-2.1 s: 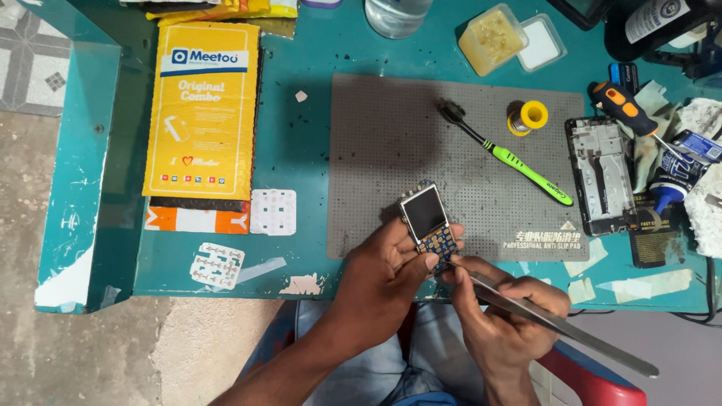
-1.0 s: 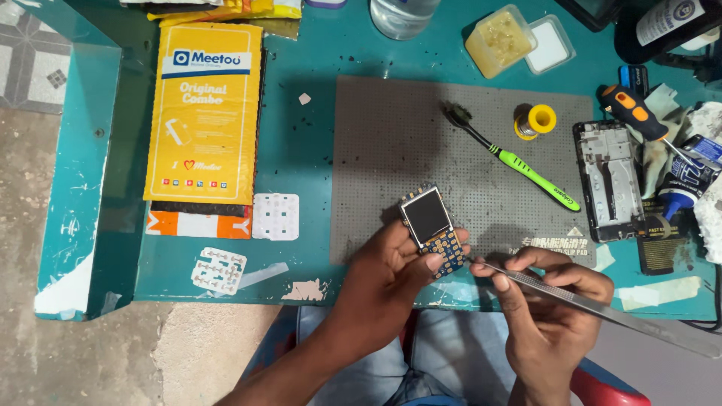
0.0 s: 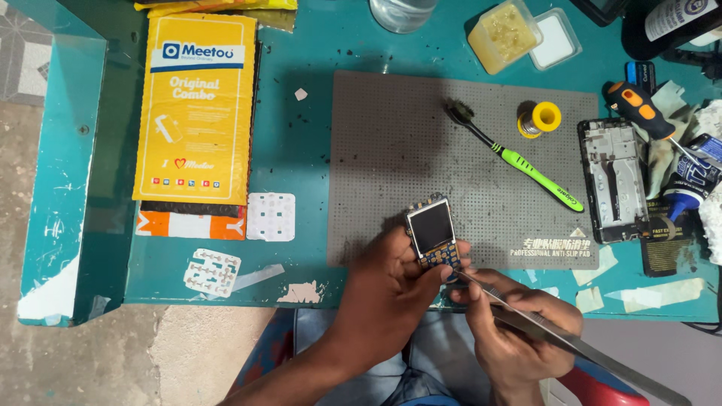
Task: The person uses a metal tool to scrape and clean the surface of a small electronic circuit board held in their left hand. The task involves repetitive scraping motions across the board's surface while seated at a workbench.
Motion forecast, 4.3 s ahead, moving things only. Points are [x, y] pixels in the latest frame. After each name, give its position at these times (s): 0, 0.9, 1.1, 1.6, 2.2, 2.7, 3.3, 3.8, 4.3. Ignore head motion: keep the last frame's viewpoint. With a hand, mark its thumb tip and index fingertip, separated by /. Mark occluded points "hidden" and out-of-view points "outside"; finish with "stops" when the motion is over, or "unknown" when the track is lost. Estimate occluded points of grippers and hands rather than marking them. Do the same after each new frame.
small phone circuit board with screen: [435, 238] [436, 237] [434, 238] [434, 237] [433, 232] [446, 317] [437, 317] [422, 319] [387, 245]
long metal tweezers: [573, 343] [567, 343] [564, 343] [565, 346] [564, 344] hidden hidden hidden [506, 331]
left hand: [444, 268]/[445, 234] [444, 266]/[446, 235] [444, 266]/[444, 233] [445, 268]/[445, 236] [443, 264]/[443, 230] [453, 339]/[447, 297] [448, 337]/[439, 298] [432, 338]/[426, 297] [399, 276]/[398, 238]
right hand: [478, 287]/[522, 291] [474, 286]/[502, 286] [472, 287]/[498, 286] [471, 287]/[498, 287] [469, 283]/[499, 281] [471, 344]/[450, 330] [461, 351]/[448, 334] [446, 346]/[449, 327] [437, 297]/[463, 291]

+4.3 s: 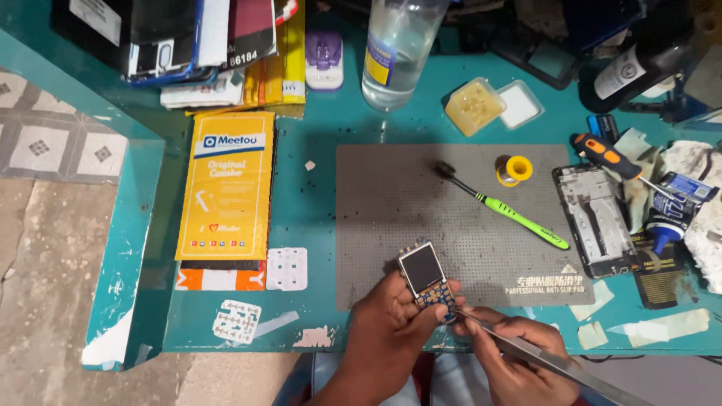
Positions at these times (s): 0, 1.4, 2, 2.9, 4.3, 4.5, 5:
small phone circuit board with screen: [428, 281] [436, 267] stops
left hand: [441, 309]/[437, 274] [447, 294]/[446, 262] stops
right hand: [478, 329]/[503, 323] [474, 310]/[495, 309] [474, 309]/[495, 308] [483, 319]/[496, 309] [468, 314]/[497, 311] [470, 311]/[495, 310] [471, 306]/[495, 310]

